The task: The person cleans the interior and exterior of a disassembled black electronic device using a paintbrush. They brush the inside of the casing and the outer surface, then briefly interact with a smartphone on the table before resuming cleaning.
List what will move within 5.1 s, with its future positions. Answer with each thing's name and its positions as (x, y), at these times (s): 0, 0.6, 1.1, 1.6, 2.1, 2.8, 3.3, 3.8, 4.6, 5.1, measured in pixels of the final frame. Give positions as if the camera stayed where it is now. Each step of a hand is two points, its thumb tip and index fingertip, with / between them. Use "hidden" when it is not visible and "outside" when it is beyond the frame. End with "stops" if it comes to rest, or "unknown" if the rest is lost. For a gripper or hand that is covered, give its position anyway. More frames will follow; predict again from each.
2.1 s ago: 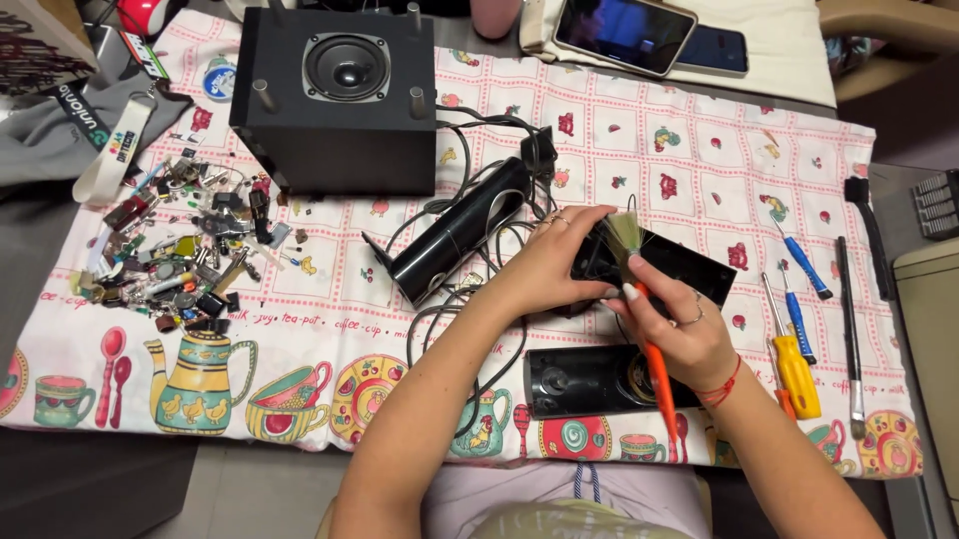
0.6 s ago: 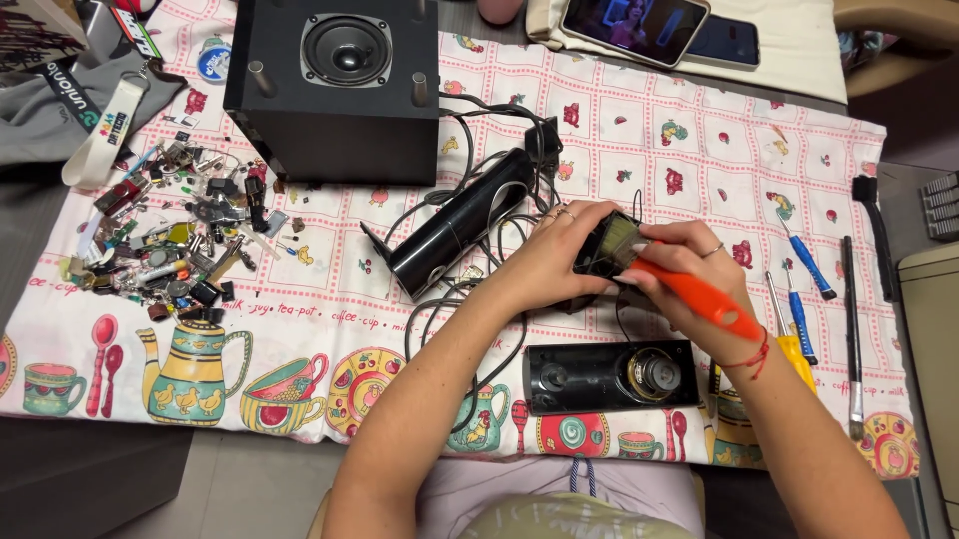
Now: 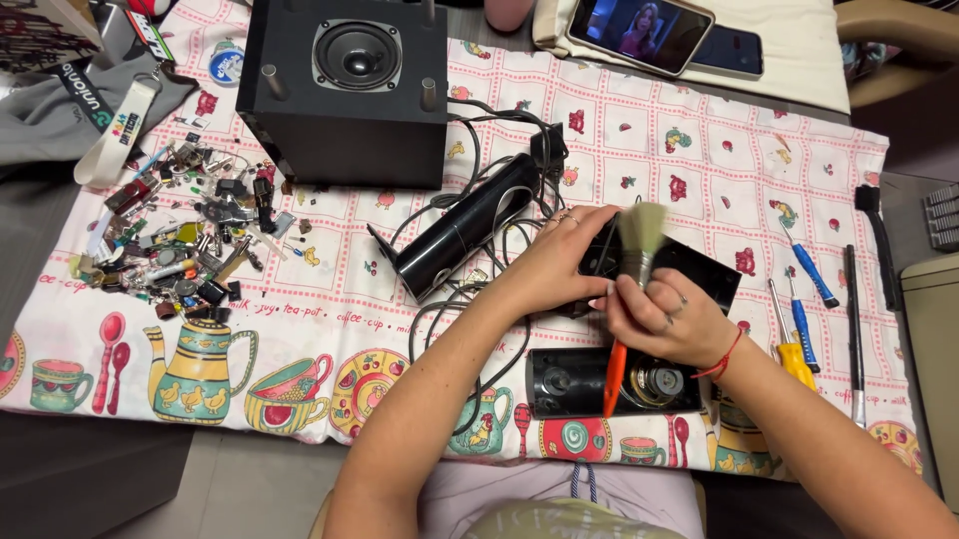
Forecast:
orange-handled paintbrush: (628, 299) (805, 342) (888, 426) (771, 402) (680, 328) (696, 343) (678, 327) (647, 331) (701, 323) (800, 324)
black speaker casing shell: (674, 266) (664, 267) (705, 269) (717, 265) (718, 261) (715, 257) (723, 278) (733, 256) (742, 265) (719, 257)
left hand: (609, 291)/(616, 212) (620, 296)/(622, 216) (623, 294)/(626, 219) (619, 292)/(618, 223) (607, 289)/(615, 223) (614, 289)/(614, 216) (619, 294)/(628, 235) (625, 297)/(624, 223) (624, 275)/(627, 234) (617, 282)/(618, 223)
right hand: (612, 288)/(611, 297) (776, 321)/(784, 320) (885, 405)/(874, 400) (753, 400)/(754, 367) (649, 301)/(649, 290) (670, 335)/(661, 325) (646, 293)/(641, 284) (623, 316)/(606, 309) (657, 296)/(646, 287) (786, 308)/(773, 295)

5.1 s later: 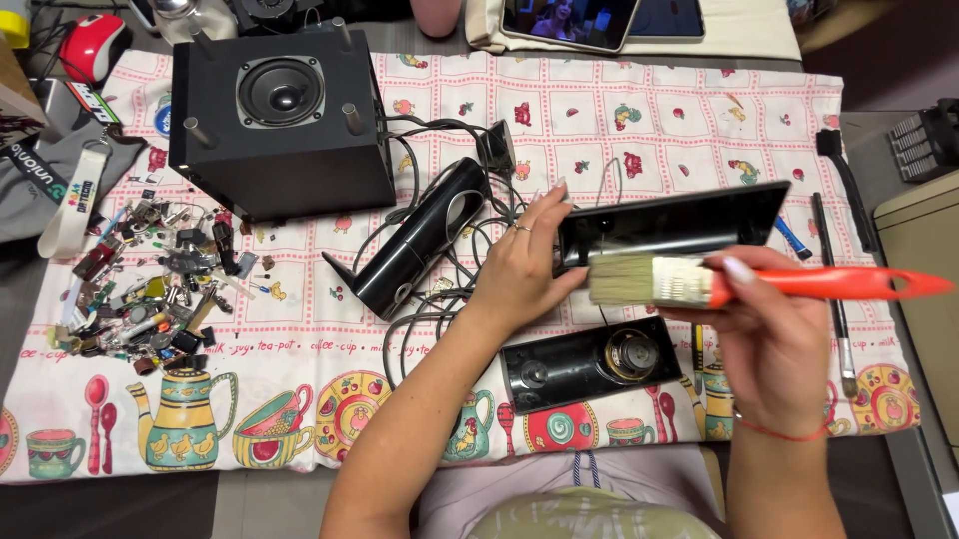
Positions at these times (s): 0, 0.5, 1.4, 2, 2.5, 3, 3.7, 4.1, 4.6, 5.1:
orange-handled paintbrush: (749, 283) (921, 327) hidden hidden (820, 369) (645, 364) (606, 428) (630, 413) stops
black speaker casing shell: (671, 226) (659, 210) (646, 213) (645, 212) (647, 211) (655, 218) stops
right hand: (734, 269)/(719, 258) outside/(954, 317) unknown

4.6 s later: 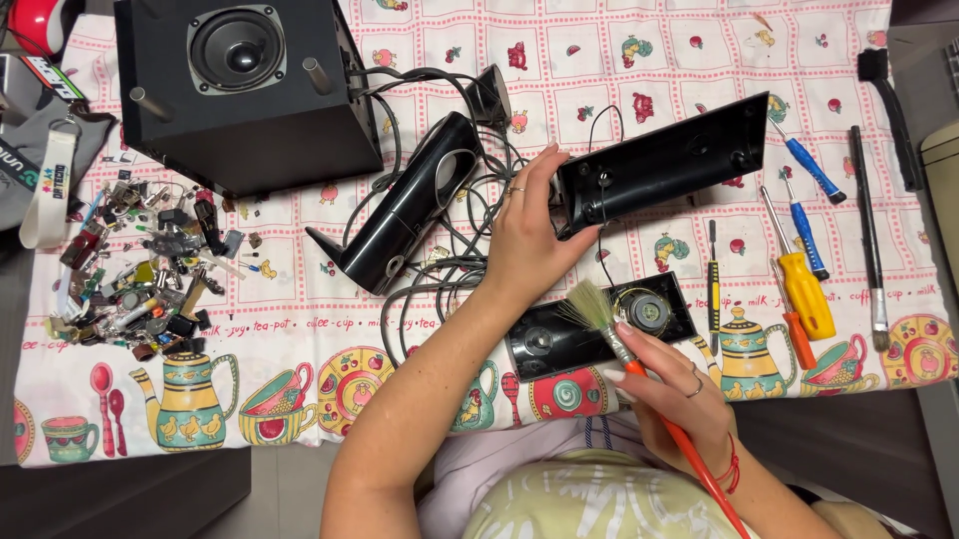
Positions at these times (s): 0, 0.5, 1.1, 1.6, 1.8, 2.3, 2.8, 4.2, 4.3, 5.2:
orange-handled paintbrush: (644, 383) (639, 387) (637, 390) (636, 390) (636, 390) (635, 390) (659, 388) outside (953, 319) (942, 346)
black speaker casing shell: (661, 162) (662, 162) (663, 161) (664, 162) (663, 162) (664, 161) (667, 161) (683, 178) (684, 184) (670, 187)
left hand: (590, 229)/(564, 158) (591, 229)/(563, 158) (589, 227)/(563, 157) (591, 229)/(564, 158) (591, 229)/(565, 159) (592, 228)/(563, 158) (591, 229)/(566, 161) (601, 228)/(555, 180) (600, 227)/(555, 183) (588, 229)/(555, 158)
right hand: (635, 381)/(611, 373) (631, 386)/(606, 380) (637, 387)/(604, 384) (636, 390)/(601, 383) (637, 387)/(602, 383) (633, 391)/(602, 384) (630, 377)/(622, 363) outside (921, 282)/(930, 259) (900, 354)/(885, 330)

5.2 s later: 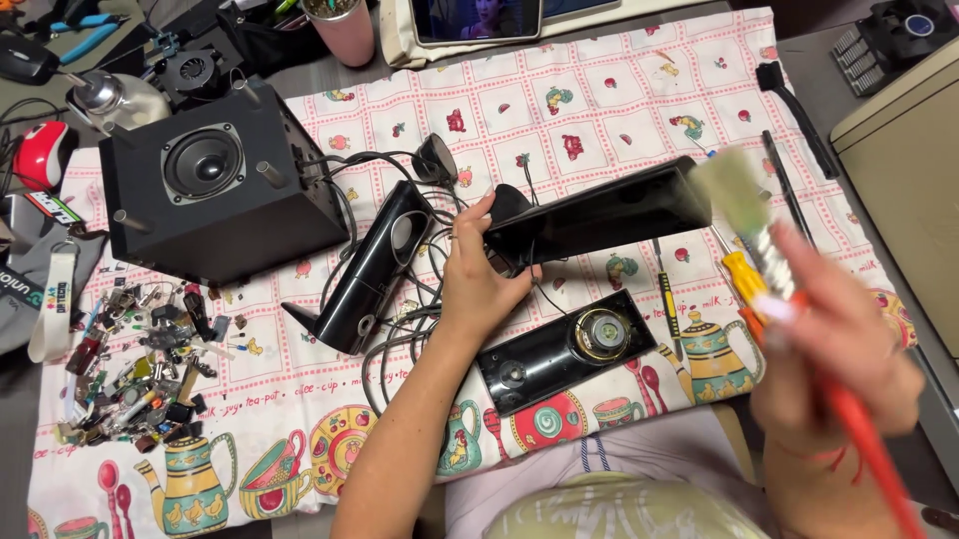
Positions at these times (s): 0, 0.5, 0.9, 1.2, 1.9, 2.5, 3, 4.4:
orange-handled paintbrush: (802, 322) (804, 320) (806, 319) (829, 279) (864, 297) (699, 280) (694, 282) (698, 274)
black speaker casing shell: (596, 214) (588, 205) (588, 198) (596, 215) (602, 215) (583, 194) (588, 195) (601, 302)
left hand: (536, 262)/(490, 206) (532, 260)/(484, 223) (531, 260)/(483, 211) (532, 258)/(489, 220) (529, 253)/(497, 224) (528, 255)/(494, 213) (529, 256)/(496, 214) (480, 328)/(504, 331)
right hand: (769, 334)/(761, 315) (769, 320)/(763, 307) (806, 330)/(790, 305) (794, 261)/(790, 256) (880, 270)/(852, 263) (673, 272)/(694, 251) (695, 273)/(703, 263) (696, 285)/(665, 256)

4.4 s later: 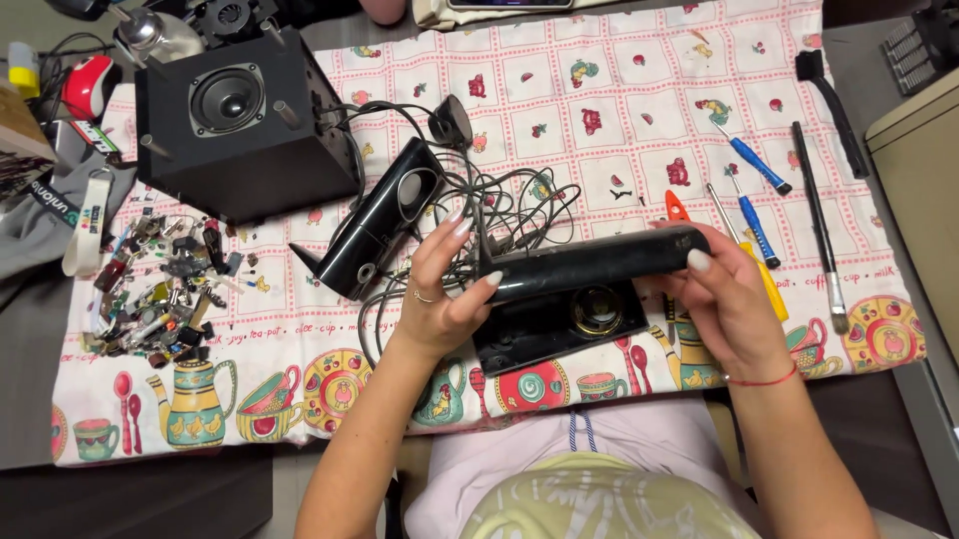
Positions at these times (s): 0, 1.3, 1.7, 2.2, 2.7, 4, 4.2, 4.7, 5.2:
black speaker casing shell: (592, 264) (604, 304) (624, 296) (628, 286) (618, 285) (569, 316) stops
thin black speaker cable: (517, 207) (517, 207) (517, 207) (526, 207) (530, 205) (506, 225) stops
left hand: (472, 276)/(492, 276) (526, 260)/(523, 262) (535, 257)/(528, 263) (546, 225)/(534, 237) (537, 207)/(525, 221) (530, 290)/(521, 287) (527, 287)/(519, 286) (505, 268)/(509, 267) (503, 380)/(471, 303)
right hand: (689, 257)/(665, 228) (671, 364)/(720, 271) (704, 345)/(738, 257) (715, 323)/(732, 238) (705, 318)/(711, 238) (637, 329)/(617, 265) (639, 328)/(617, 265) stops

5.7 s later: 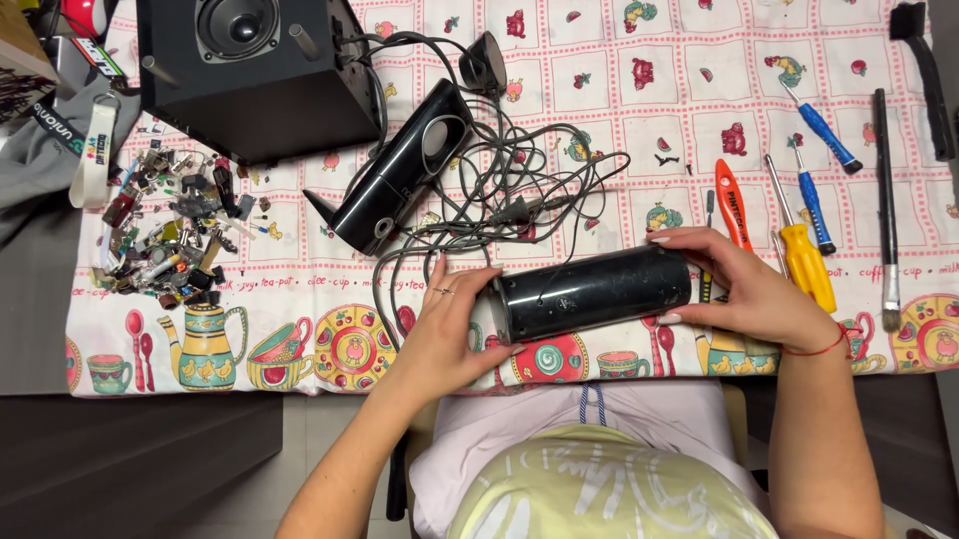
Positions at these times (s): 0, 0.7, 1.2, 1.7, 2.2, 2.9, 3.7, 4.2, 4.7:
right hand: (676, 312)/(662, 244) (675, 312)/(662, 244) (605, 283)/(606, 235) (567, 270)/(569, 275) (562, 305)/(563, 312) (528, 308)/(538, 315) (541, 296)/(546, 302) (539, 294)/(535, 281) (729, 271)/(734, 259)

